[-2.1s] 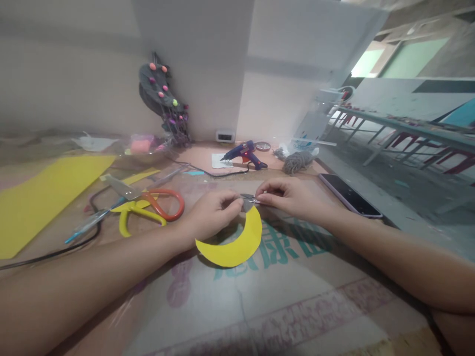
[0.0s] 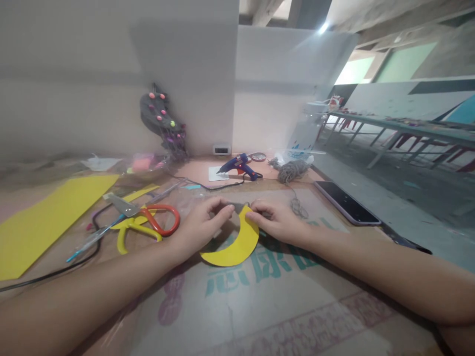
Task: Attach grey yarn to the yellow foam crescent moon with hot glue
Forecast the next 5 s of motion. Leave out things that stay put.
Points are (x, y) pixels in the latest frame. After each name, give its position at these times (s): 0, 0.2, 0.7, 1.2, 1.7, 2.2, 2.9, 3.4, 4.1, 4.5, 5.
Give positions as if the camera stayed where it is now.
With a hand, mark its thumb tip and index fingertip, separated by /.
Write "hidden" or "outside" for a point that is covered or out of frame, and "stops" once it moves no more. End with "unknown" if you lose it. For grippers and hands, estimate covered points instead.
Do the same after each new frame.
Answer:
yellow foam crescent moon: (243, 246) (246, 248) (247, 256) (247, 260) (252, 271) (252, 260) (249, 245) (251, 251) (258, 258) (253, 238) (256, 206)
left hand: (233, 207)/(233, 213) (234, 208)/(231, 218) (238, 212)/(237, 223) (239, 216)/(237, 225) (241, 222)/(238, 232) (240, 216)/(239, 226) (234, 206)/(232, 216) (237, 208)/(235, 218) (239, 215)/(239, 226) (233, 204)/(232, 213) (224, 195)/(222, 207)
right hand: (246, 214)/(254, 224) (247, 210)/(253, 218) (251, 211)/(240, 204) (250, 211)/(244, 214) (248, 212)/(246, 216) (249, 206)/(241, 205) (249, 207)/(250, 215) (247, 210)/(244, 215) (246, 210)/(245, 216) (246, 211)/(246, 218) (258, 209)/(264, 211)

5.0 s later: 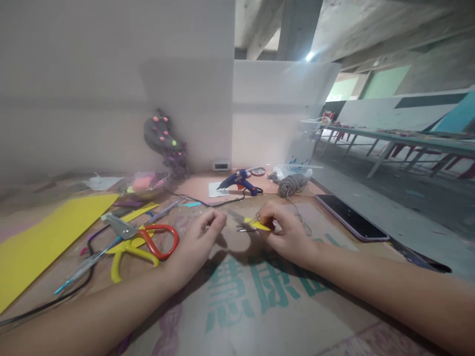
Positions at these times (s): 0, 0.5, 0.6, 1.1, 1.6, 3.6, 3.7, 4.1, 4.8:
yellow foam crescent moon: (257, 224) (253, 226) (253, 207) (258, 204) (256, 208) (258, 218) (256, 220) (245, 206) (252, 212)
blue hot glue gun: (238, 179) (238, 179) (238, 179) (238, 179) (238, 179) hidden (248, 168) (284, 188) (273, 227)
short strand of grey yarn: hidden (242, 228) (245, 222) (237, 234) (233, 232) hidden hidden (236, 243) hidden
left hand: (224, 214)/(222, 226) (231, 219)/(223, 235) (228, 215)/(222, 230) (227, 215)/(226, 229) (226, 214)/(224, 229) (232, 221)/(228, 236) (231, 220)/(227, 235) (222, 211)/(221, 227) (226, 217)/(220, 225)
right hand: (260, 227)/(266, 229) (261, 232)/(258, 232) (255, 233)/(260, 228) (257, 211)/(254, 212) (259, 205)/(262, 218) unknown

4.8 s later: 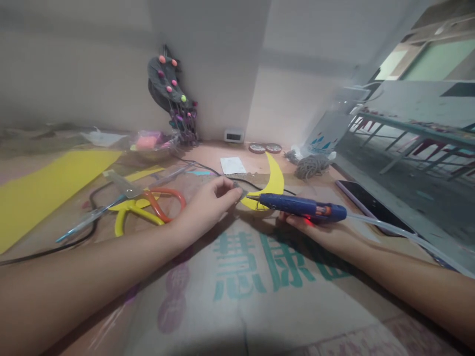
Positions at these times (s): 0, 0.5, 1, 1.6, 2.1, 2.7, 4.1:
blue hot glue gun: (301, 207) (295, 210) (291, 211) (292, 212) (293, 210) (294, 210) (297, 205)

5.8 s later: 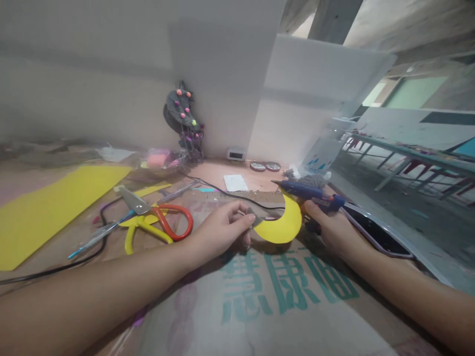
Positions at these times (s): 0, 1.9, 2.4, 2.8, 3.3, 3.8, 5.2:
yellow foam crescent moon: (288, 226) (289, 237) (291, 238) (289, 236) (271, 201) (275, 205) (276, 204)
blue hot glue gun: (309, 193) hidden hidden (252, 171) stops
short strand of grey yarn: hidden (244, 246) (245, 245) (245, 246) (257, 237) (254, 237) (262, 249)
left hand: (257, 215)/(251, 221) (257, 220)/(249, 224) (258, 221)/(250, 225) (257, 219)/(249, 224) (242, 199)/(237, 209) stops

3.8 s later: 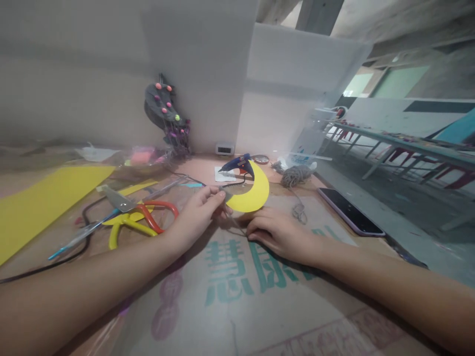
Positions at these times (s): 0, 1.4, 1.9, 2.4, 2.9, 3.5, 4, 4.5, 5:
yellow foam crescent moon: (257, 195) (258, 194) (260, 217) (269, 230) (278, 237) (282, 241) (283, 243) (273, 214) (270, 204)
short strand of grey yarn: (237, 225) (245, 236) (257, 198) (260, 204) (253, 219) (248, 220) (248, 222) (248, 207) (246, 203)
left hand: (228, 192)/(225, 201) (226, 192)/(223, 199) (232, 201)/(229, 209) (236, 207)/(231, 214) (241, 212)/(234, 218) (241, 213)/(236, 219) (243, 218)/(237, 224) (235, 202)/(230, 210) (233, 198)/(230, 205)
right hand: (249, 235)/(247, 238) (267, 221)/(261, 231) (294, 176)/(282, 169) (292, 176)/(292, 179) (272, 196)/(264, 193) (252, 222)/(245, 220) (250, 221)/(252, 223) (264, 217)/(256, 204) (257, 217)/(259, 232)

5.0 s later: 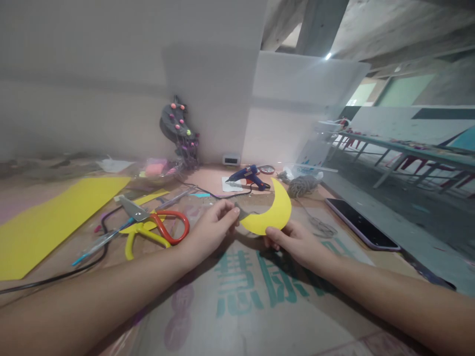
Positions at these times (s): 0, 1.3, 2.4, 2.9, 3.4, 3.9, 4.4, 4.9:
yellow foam crescent moon: (277, 216) (280, 208) (265, 195) (269, 202) (267, 211) (266, 215) stops
short strand of grey yarn: (254, 215) (256, 226) (255, 232) (261, 236) (259, 228) (259, 231) stops
left hand: (241, 209)/(238, 216) (254, 233)/(249, 243) (242, 212)/(240, 227) (244, 219)/(242, 231) (245, 228)/(241, 239) (244, 231)/(242, 242) stops
right hand: (265, 228)/(267, 244) (263, 235)/(267, 243) (270, 236)/(269, 240) (278, 233)/(269, 227) (270, 231)/(261, 223) (269, 234)/(260, 225) (268, 237)/(261, 228) (268, 240)/(261, 230)

